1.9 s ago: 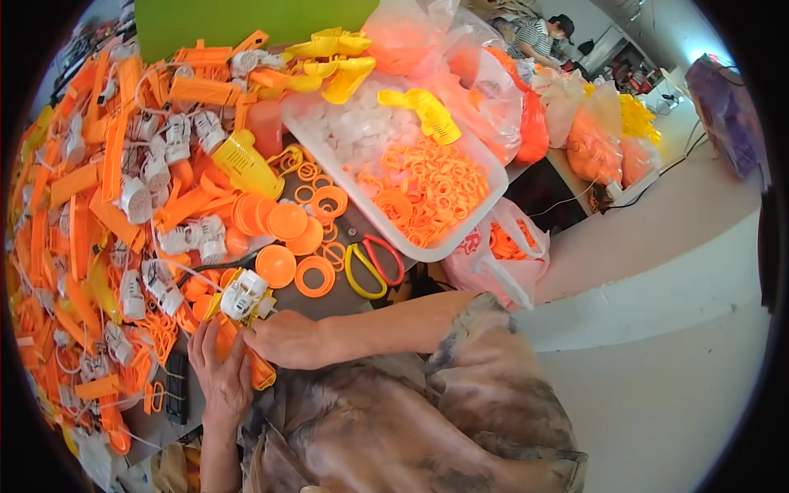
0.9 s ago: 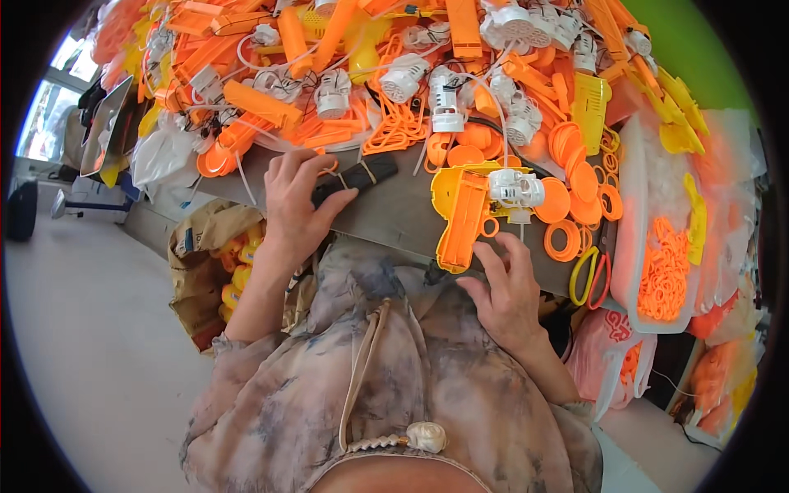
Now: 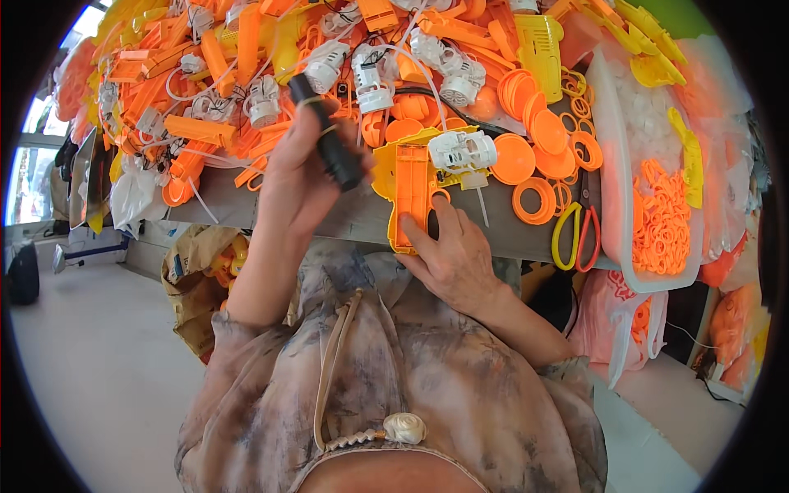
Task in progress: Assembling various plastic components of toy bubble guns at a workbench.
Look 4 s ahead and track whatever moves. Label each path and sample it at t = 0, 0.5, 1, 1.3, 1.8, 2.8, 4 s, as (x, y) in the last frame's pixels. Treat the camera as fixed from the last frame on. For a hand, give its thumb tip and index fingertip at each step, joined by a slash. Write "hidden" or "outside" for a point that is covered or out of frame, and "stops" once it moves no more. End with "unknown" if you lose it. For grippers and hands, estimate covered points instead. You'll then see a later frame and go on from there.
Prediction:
black battery pack with rubber bands: (325, 132) (388, 98) (384, 110) (362, 112) (313, 116) (309, 170) (309, 170)
yellow bubble gun body with orange grip and white motor: (417, 169) (415, 172) (410, 174) (407, 170) (405, 168) (428, 169) (434, 185)
left hand: (300, 116)/(335, 105) (410, 131)/(393, 77) (401, 149)/(394, 97) (376, 145)/(355, 84) (321, 140)/(302, 78) (419, 225)/(405, 156) (416, 235)/(403, 155)
right hand: (409, 259)/(408, 219) (407, 262)/(408, 222) (401, 263)/(403, 225) (390, 259)/(396, 224) (390, 256)/(398, 217) (459, 78)/(470, 73) (526, 202)/(531, 185)

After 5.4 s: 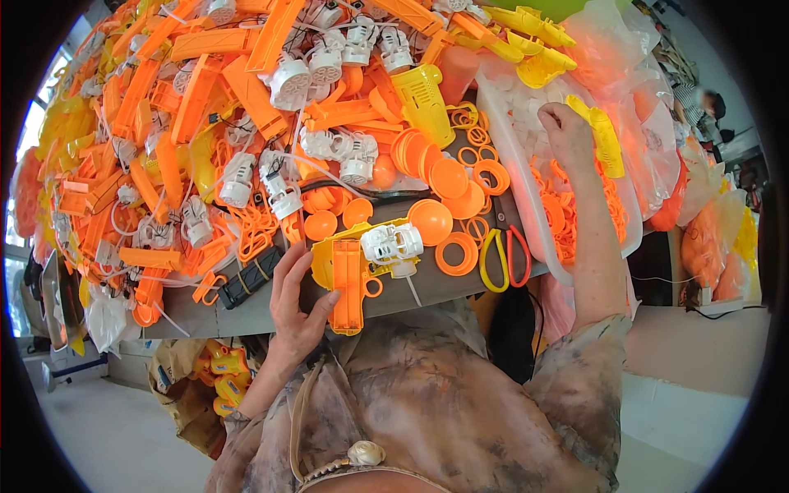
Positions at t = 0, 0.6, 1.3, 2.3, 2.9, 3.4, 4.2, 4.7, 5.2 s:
left hand: (336, 292)/(310, 254) (328, 292)/(308, 261) (322, 290)/(306, 265) (324, 288)/(307, 264) (326, 286)/(313, 263) (326, 285)/(311, 263) (321, 278)/(306, 257) (319, 279)/(303, 257) (294, 289)/(269, 267)
right hand: (542, 112)/(545, 110) (536, 116)/(539, 113) (594, 86)/(596, 85) (563, 89)/(567, 86) outside unknown

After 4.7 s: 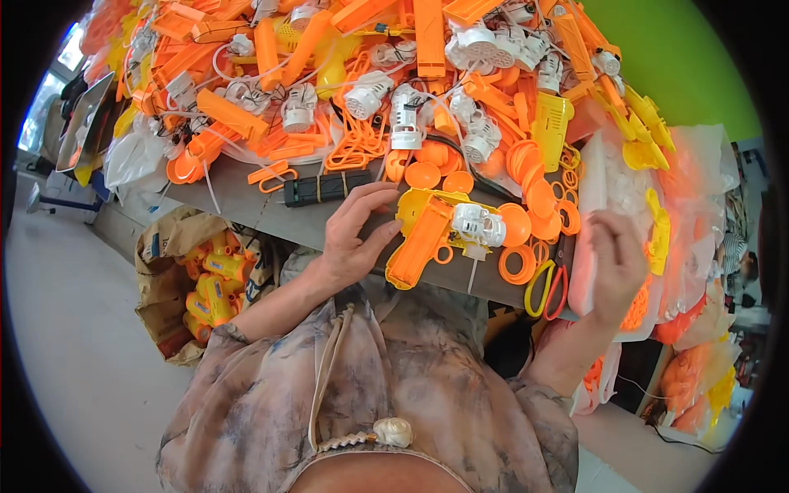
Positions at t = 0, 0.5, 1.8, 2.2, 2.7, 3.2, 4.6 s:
left hand: (397, 224)/(397, 196) (377, 219)/(373, 185) (159, 101)/(141, 89) (154, 10)/outside outside unknown
right hand: (597, 231)/(599, 221) (525, 258)/(527, 249) (457, 279)/(461, 267) (471, 264)/(472, 258) (472, 252)/(472, 243) (468, 246)/(472, 235) (459, 255)/(462, 243)

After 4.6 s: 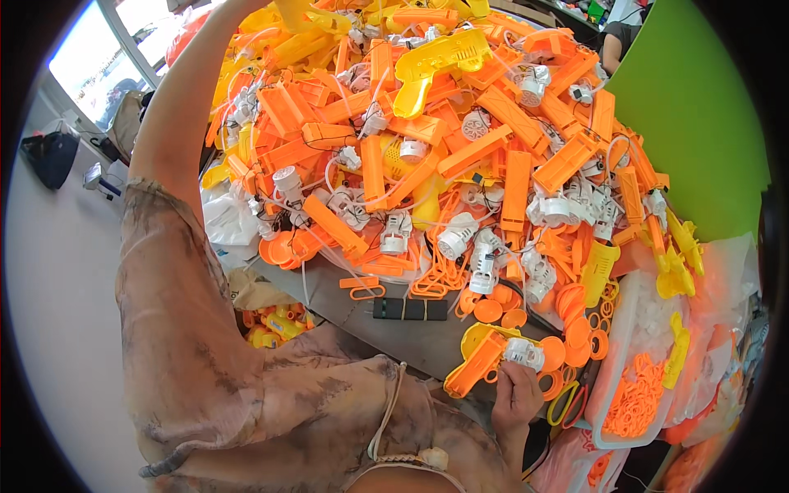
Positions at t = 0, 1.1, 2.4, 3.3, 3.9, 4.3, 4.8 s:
yellow bubble gun body with orange grip and white motor: (496, 348) (496, 348) (496, 348) (482, 352) (473, 351) (496, 359) (468, 383)
yellow vented gun shell half: (296, 12) (484, 346) (507, 348) (502, 351) (493, 346) (487, 377) (460, 401)
left hand: outside (469, 371)/(488, 330) (489, 359)/(521, 333) (483, 369)/(521, 339) (477, 366)/(509, 331) (464, 399)/(499, 344) (452, 414)/(481, 368)
right hand: (500, 373)/(505, 365) (449, 407)/(442, 398) (476, 414)/(477, 403) (513, 380)/(531, 362) (504, 366)/(526, 343) (505, 400)/(558, 364) (483, 426)/(538, 373)

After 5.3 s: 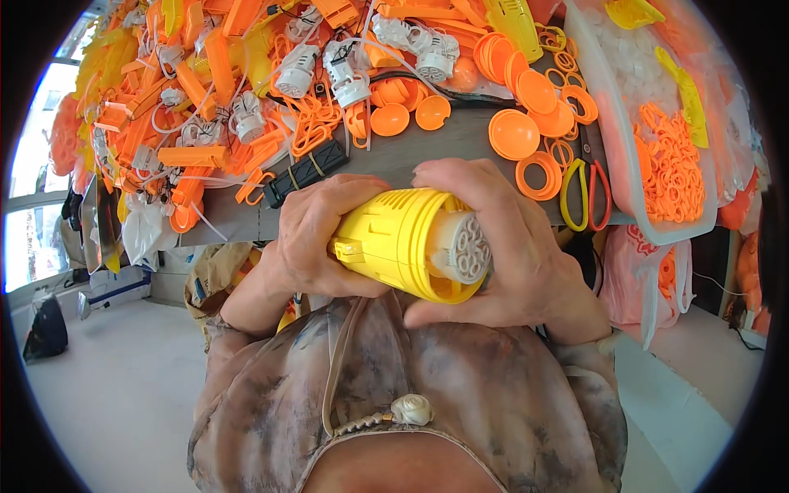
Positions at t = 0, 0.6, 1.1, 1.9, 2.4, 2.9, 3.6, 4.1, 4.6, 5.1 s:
yellow bubble gun body with orange grip and white motor: (401, 232) (415, 205) (441, 168) (452, 188) (442, 161) (342, 162) (362, 181) (364, 209) (377, 219) (353, 193)
yellow vented gun shell half: (388, 258) (408, 235) (436, 200) (445, 220) (408, 187) (321, 165) (344, 183) (345, 216) (361, 232) (334, 199)
left hand: (401, 257)/(380, 189) (406, 236)/(394, 158) (298, 155)/(383, 108) (426, 223)/(413, 137) (439, 255)/(448, 100) (309, 188)/(339, 107) (341, 198)/(370, 122) (340, 247)/(377, 153) (353, 266)/(393, 137) (304, 189)/(347, 119)
right hand: (416, 307)/(429, 170) (420, 268)/(451, 154) (454, 266)/(535, 153) (445, 263)/(528, 151) (407, 234)/(433, 90) (472, 247)/(482, 157) (412, 194)/(414, 184) (370, 252)/(400, 166) (388, 230)/(415, 185) (471, 257)/(486, 179)

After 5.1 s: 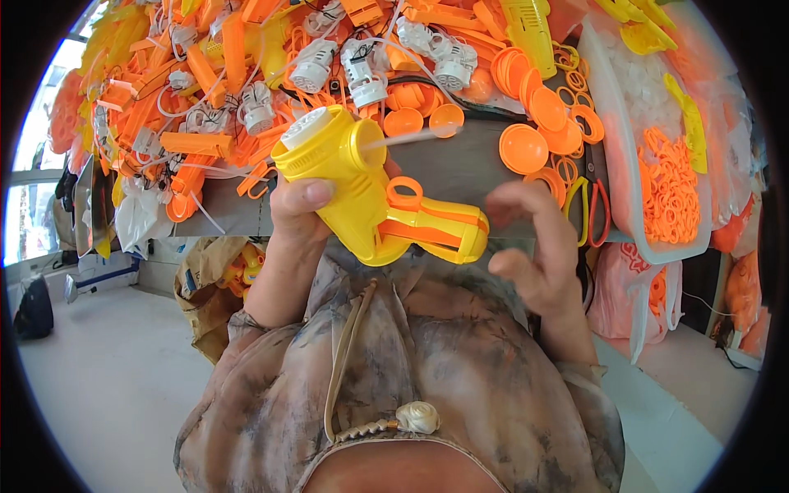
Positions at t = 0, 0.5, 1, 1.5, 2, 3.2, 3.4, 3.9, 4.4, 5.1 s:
yellow bubble gun body with orange grip and white motor: (364, 195) (364, 197) (365, 224) (366, 225) (389, 217) (351, 191) (350, 190) (359, 191) (378, 153) (377, 125)
yellow vented gun shell half: (345, 200) (346, 201) (349, 228) (348, 229) (370, 222) (332, 194) (331, 195) (338, 197) (361, 160) (360, 131)
left hand: (318, 187)/(362, 119) (313, 183)/(363, 120) (336, 224)/(353, 136) (314, 238)/(375, 145) (351, 247)/(400, 149) (309, 204)/(355, 125) (307, 211)/(352, 118) (309, 224)/(376, 120) (352, 146)/(384, 93) (344, 125)/(368, 78)
right hand: (481, 266)/(498, 190) (480, 235)/(476, 168) (419, 229)/(418, 220) (401, 239)/(423, 192) (384, 221)/(443, 201) (419, 274)/(446, 196) (428, 282)/(449, 203) (440, 302)/(466, 210) (485, 211)/(475, 154) (387, 196)/(405, 123)

